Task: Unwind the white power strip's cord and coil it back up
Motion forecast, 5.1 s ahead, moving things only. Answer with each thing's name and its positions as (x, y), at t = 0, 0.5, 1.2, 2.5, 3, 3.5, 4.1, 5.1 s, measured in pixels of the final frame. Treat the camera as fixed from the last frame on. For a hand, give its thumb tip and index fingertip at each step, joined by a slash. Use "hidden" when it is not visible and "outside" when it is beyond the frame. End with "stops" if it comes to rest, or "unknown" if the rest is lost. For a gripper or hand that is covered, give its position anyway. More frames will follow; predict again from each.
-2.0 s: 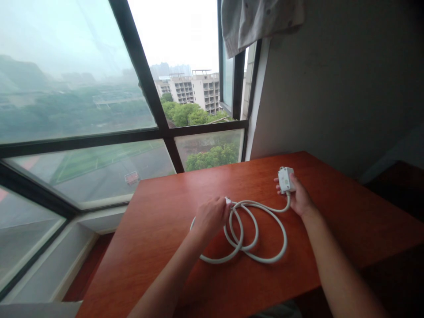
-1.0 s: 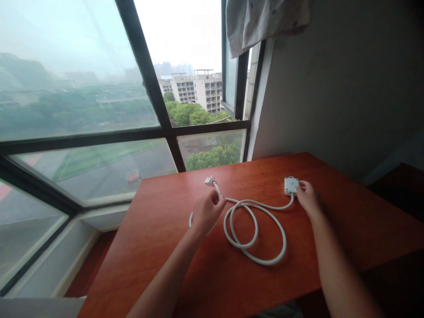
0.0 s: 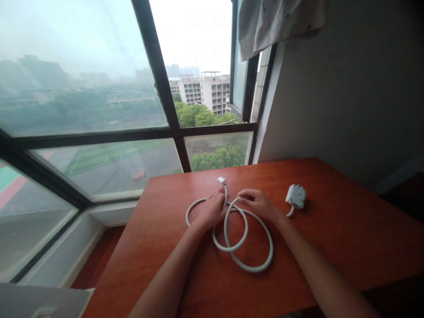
white power strip with cord: (295, 196) (364, 255) (360, 260) (329, 226) (327, 228) (315, 226) (300, 223) (236, 176)
right hand: (238, 200)/(236, 199) (283, 175)/(282, 174) (305, 171)/(302, 170) (249, 189)/(245, 188) (264, 180)/(265, 189) (258, 183)/(256, 181) (255, 187)/(250, 178) (251, 174)/(246, 165)

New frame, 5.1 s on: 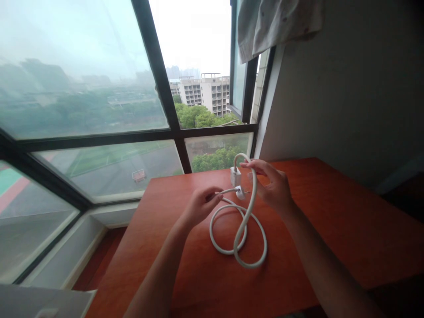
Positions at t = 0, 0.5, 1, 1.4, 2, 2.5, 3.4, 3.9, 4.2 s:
white power strip with cord: (236, 178) (214, 202) (206, 215) (208, 212) (225, 212) (228, 220) (241, 232) (251, 226) (247, 213)
left hand: (223, 197)/(225, 195) (210, 187)/(214, 181) (200, 180)/(201, 176) (200, 179)/(200, 176) (208, 185)/(210, 183) (216, 193)/(219, 193) (222, 199)/(226, 200) (230, 201)/(233, 200) (227, 196)/(229, 193)
right hand: (250, 176)/(246, 167) (240, 174)/(228, 173) (270, 167)/(265, 161) (208, 219)/(206, 203) (226, 221)/(221, 207) (233, 232)/(222, 212) (250, 208)/(258, 200) (254, 201)/(258, 197) (251, 196)/(247, 197)

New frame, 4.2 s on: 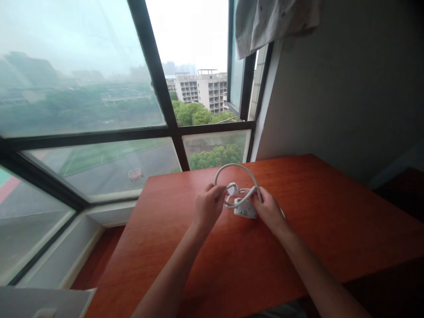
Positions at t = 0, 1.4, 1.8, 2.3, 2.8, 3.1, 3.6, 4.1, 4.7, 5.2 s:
white power strip with cord: (245, 208) (279, 233) (279, 229) (288, 218) (299, 217) (284, 236) (269, 226) (274, 220) (264, 220) (249, 228)
left hand: (225, 192)/(228, 190) (234, 207)/(234, 188) (233, 205)/(233, 204) (196, 180)/(198, 181) unknown
right hand: (249, 193)/(245, 193) (246, 230)/(254, 235) (246, 222)/(251, 227) (261, 194)/(267, 201) (276, 195)/(271, 196) (258, 207)/(255, 207) (254, 204)/(254, 205) (254, 199)/(252, 202) (245, 197)/(241, 198) (238, 195)/(236, 198)

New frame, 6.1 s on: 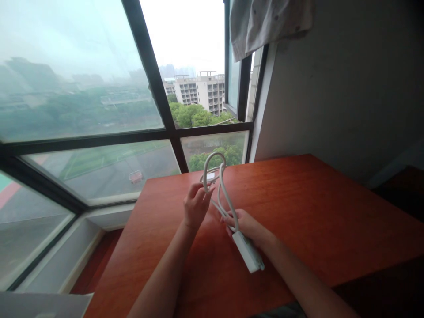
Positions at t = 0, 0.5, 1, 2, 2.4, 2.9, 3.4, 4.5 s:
white power strip with cord: (247, 252) (248, 254) (255, 247) (256, 262) (252, 266) (274, 248) (276, 250) (256, 242)
left hand: (213, 191)/(211, 191) (210, 186)/(204, 187) (196, 181)/(189, 185) (202, 186)/(197, 190) (190, 182)/(184, 186) (196, 185)/(195, 183) (199, 186)/(197, 190) (193, 181)/(195, 191)
right hand: (220, 219)/(222, 224) (219, 221)/(224, 227) (226, 218)/(223, 223) (221, 238)/(216, 232) (221, 244)/(213, 236) (236, 219)/(231, 230) (241, 218)/(229, 220) (240, 195)/(228, 204)

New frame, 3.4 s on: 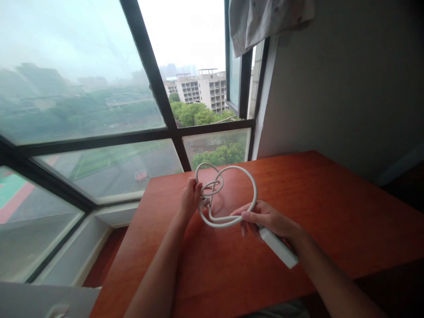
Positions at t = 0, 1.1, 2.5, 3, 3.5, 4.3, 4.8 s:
white power strip with cord: (278, 247) (258, 239) (270, 235) (272, 233) (273, 233) (276, 233) (304, 237)
left hand: (201, 184)/(199, 188) (194, 179)/(197, 189) (212, 198)/(213, 186) (217, 196)/(216, 191) (218, 202)/(220, 190) (219, 198)/(218, 203) (202, 199)/(204, 200)
right hand: (242, 216)/(231, 218) (241, 193)/(230, 202) (250, 194)/(245, 200) (257, 191)/(250, 195) (256, 191)/(250, 197) (254, 195)/(250, 201) (263, 214)/(274, 222)

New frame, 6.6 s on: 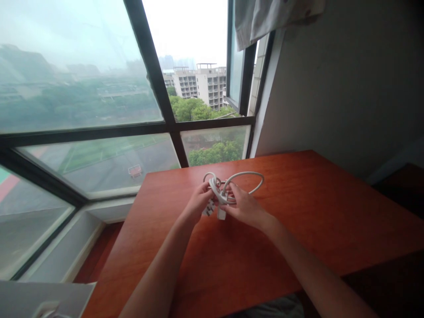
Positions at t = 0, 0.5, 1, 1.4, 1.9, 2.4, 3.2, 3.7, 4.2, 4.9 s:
white power strip with cord: (222, 210) (227, 215) (219, 225) (216, 220) (198, 229) (197, 227) (203, 161) (238, 170) (237, 172) (243, 182)
left hand: (220, 187)/(222, 186) (221, 206)/(228, 203) (216, 197)/(214, 203) (215, 198)/(209, 205) (215, 202)/(211, 206) (206, 207)/(204, 201) (203, 161)/(193, 146) (245, 166)/(242, 164) (245, 169)/(243, 169) (245, 181)/(249, 183)
right hand: (222, 207)/(221, 189) (245, 179)/(242, 173) (247, 183)/(247, 174) (248, 181)/(253, 173) (249, 181)/(248, 174) (247, 182)/(247, 175) (249, 184)/(245, 175) (247, 183)/(243, 177) (247, 180)/(248, 170) (249, 183)/(246, 175)

